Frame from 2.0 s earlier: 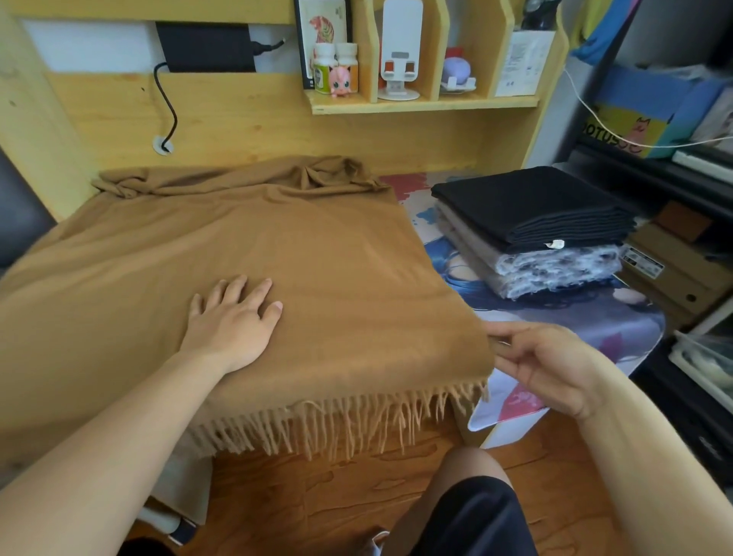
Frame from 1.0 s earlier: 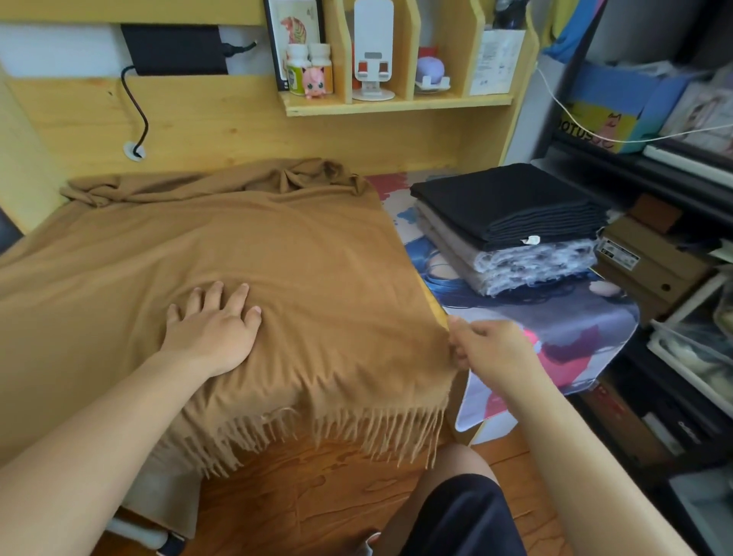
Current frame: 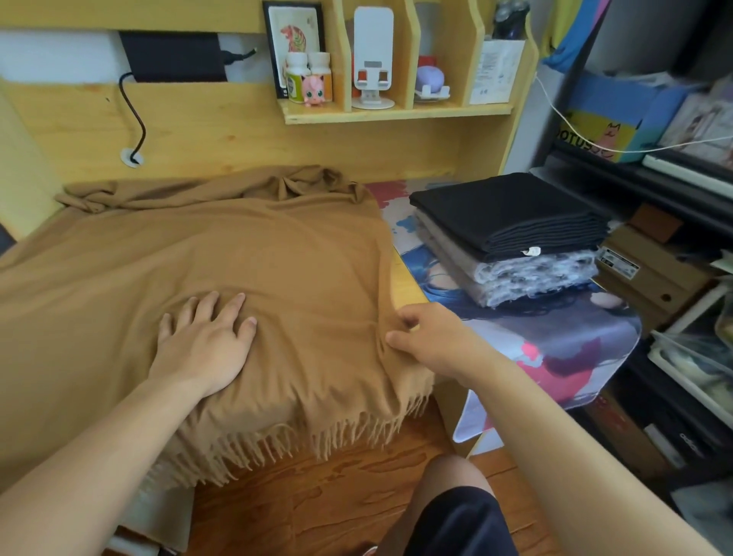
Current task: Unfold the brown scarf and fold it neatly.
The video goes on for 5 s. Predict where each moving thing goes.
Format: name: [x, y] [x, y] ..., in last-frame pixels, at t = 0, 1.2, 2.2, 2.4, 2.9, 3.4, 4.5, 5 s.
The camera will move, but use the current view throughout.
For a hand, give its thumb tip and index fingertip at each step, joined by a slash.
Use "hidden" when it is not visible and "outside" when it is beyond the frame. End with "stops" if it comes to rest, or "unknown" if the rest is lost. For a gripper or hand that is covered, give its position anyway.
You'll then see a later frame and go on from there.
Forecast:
brown fringed scarf: [218, 287] [215, 293] [227, 302] [231, 301] [223, 303] [222, 299] [198, 323] [205, 323]
left hand: [250, 314]/[239, 290] [235, 323]/[229, 303] [211, 274]/[198, 264] [205, 283]/[191, 265] [162, 269]/[150, 259] [243, 275]/[231, 251] [124, 311]/[113, 293] [80, 321]/[57, 314]
right hand: [388, 335]/[410, 340] [402, 288]/[404, 284] [406, 261]/[408, 259] [355, 246]/[357, 234] [347, 224]/[351, 223] [335, 207]/[348, 198] [301, 256]/[311, 240] [386, 273]/[394, 284]

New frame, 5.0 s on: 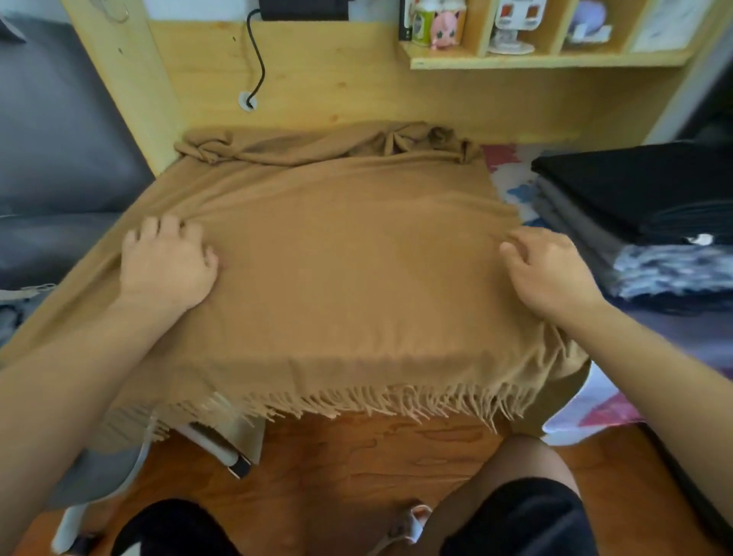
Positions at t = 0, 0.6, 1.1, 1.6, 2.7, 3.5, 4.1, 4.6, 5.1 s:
brown fringed scarf: [321, 269] [312, 261] [315, 262] [319, 269] [333, 243] [326, 243] [328, 241] [326, 246] [328, 252]
left hand: [211, 252]/[191, 243] [310, 273]/[297, 250] [312, 271]/[298, 249] [286, 250]/[295, 248] [254, 174]/[242, 175] [115, 348]/[113, 319] [285, 319]/[262, 341] [280, 301]/[273, 332] [264, 308]/[258, 325]
right hand: [507, 244]/[510, 258] [538, 267]/[538, 275] [598, 311]/[608, 326] [550, 282]/[561, 263] [413, 159]/[426, 156] [407, 307]/[410, 267] [396, 303]/[426, 327] [410, 295]/[421, 316] [412, 290]/[400, 292]

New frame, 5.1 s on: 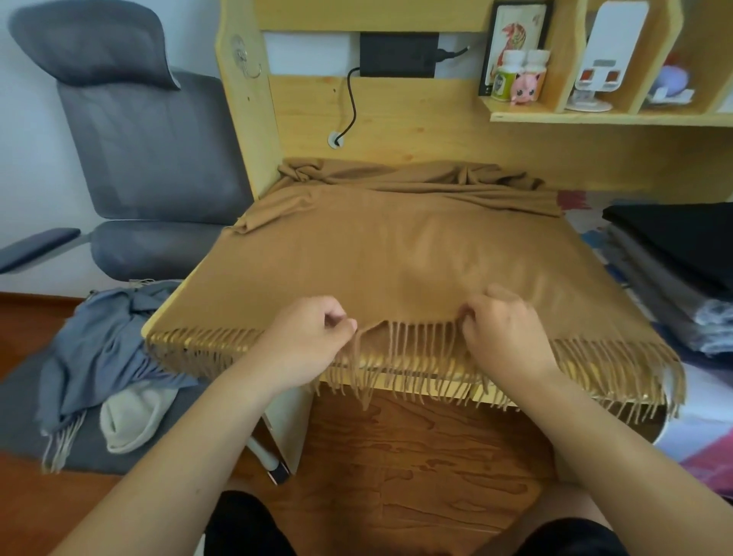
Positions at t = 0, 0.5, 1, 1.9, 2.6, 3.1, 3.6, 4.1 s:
brown fringed scarf: [407, 275] [405, 272] [406, 271] [413, 277] [406, 283] [399, 284] [397, 285] [389, 291]
left hand: [355, 316]/[347, 331] [386, 319]/[379, 295] [447, 386]/[421, 326] [281, 319]/[290, 318] [198, 303]/[142, 321] [165, 323]/[176, 328] [165, 333]/[174, 326] [159, 339]/[168, 335]
right hand: [482, 318]/[469, 318] [467, 293]/[468, 297] [474, 282]/[464, 293] [453, 340]/[449, 356] [445, 324]/[446, 366] [437, 367]/[435, 312] [279, 432]/[282, 445] [324, 366]/[310, 368]

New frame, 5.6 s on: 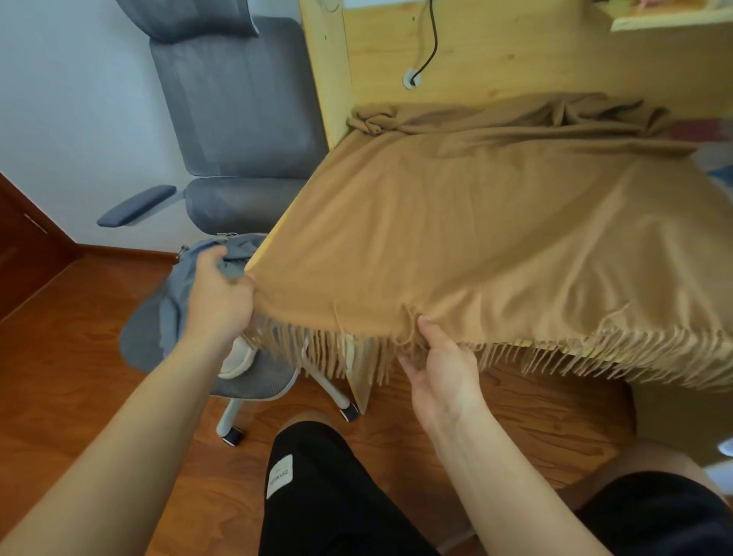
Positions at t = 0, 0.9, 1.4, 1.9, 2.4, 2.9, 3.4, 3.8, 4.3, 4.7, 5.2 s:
brown fringed scarf: [493, 235] [527, 225] [526, 225] [520, 226] [524, 227] [531, 211] [543, 218] [543, 228] [538, 229] [542, 231] [546, 234]
left hand: [246, 269]/[231, 248] [379, 292]/[364, 304] [383, 287]/[364, 301] [378, 291]/[362, 307] [374, 296]/[374, 284] [493, 322]/[464, 319] [484, 302]/[464, 317] [476, 334]/[452, 319] [461, 330]/[457, 319] stops
right hand: [414, 322]/[417, 319] [516, 346]/[492, 354] [590, 296]/[564, 315] [583, 323]/[581, 324] [580, 337]/[590, 324] [515, 293]/[513, 286] outside outside outside outside outside

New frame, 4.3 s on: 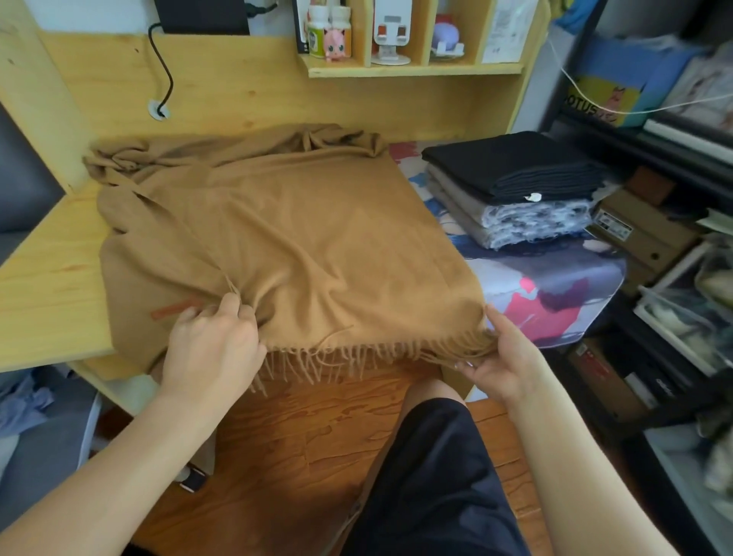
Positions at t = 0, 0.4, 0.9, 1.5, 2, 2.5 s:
right hand: [480, 304]/[461, 315] [473, 323]/[468, 326] [505, 292]/[462, 326] [464, 317]/[468, 328] [482, 335]/[472, 344] [491, 335]/[477, 331]

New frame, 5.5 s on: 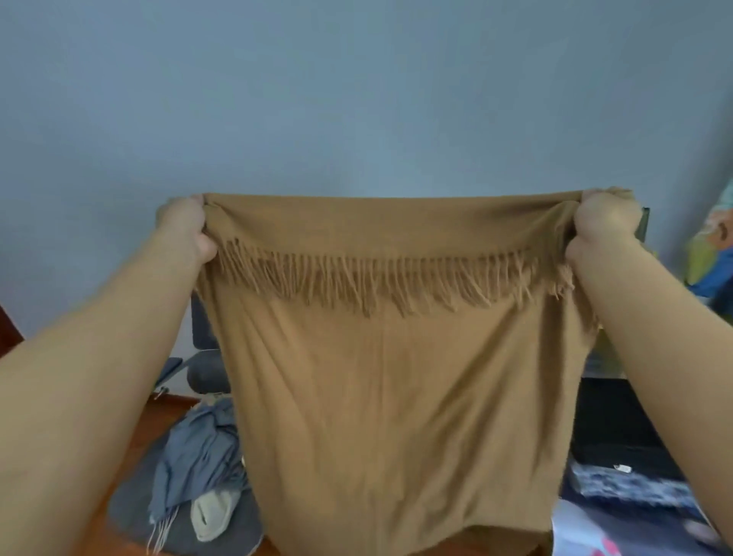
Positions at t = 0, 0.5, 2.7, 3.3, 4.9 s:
brown fringed scarf: [395, 367] [421, 324] [397, 427] [391, 427] [384, 336]
left hand: [195, 205]/[203, 203] [253, 162]/[256, 163] [261, 438]/[258, 432] [240, 457]/[230, 465] [296, 281]/[294, 276]
right hand: [589, 201]/[589, 194] [593, 165]/[595, 172] [525, 491]/[524, 489] [532, 485]/[549, 475] [525, 301]/[520, 301]

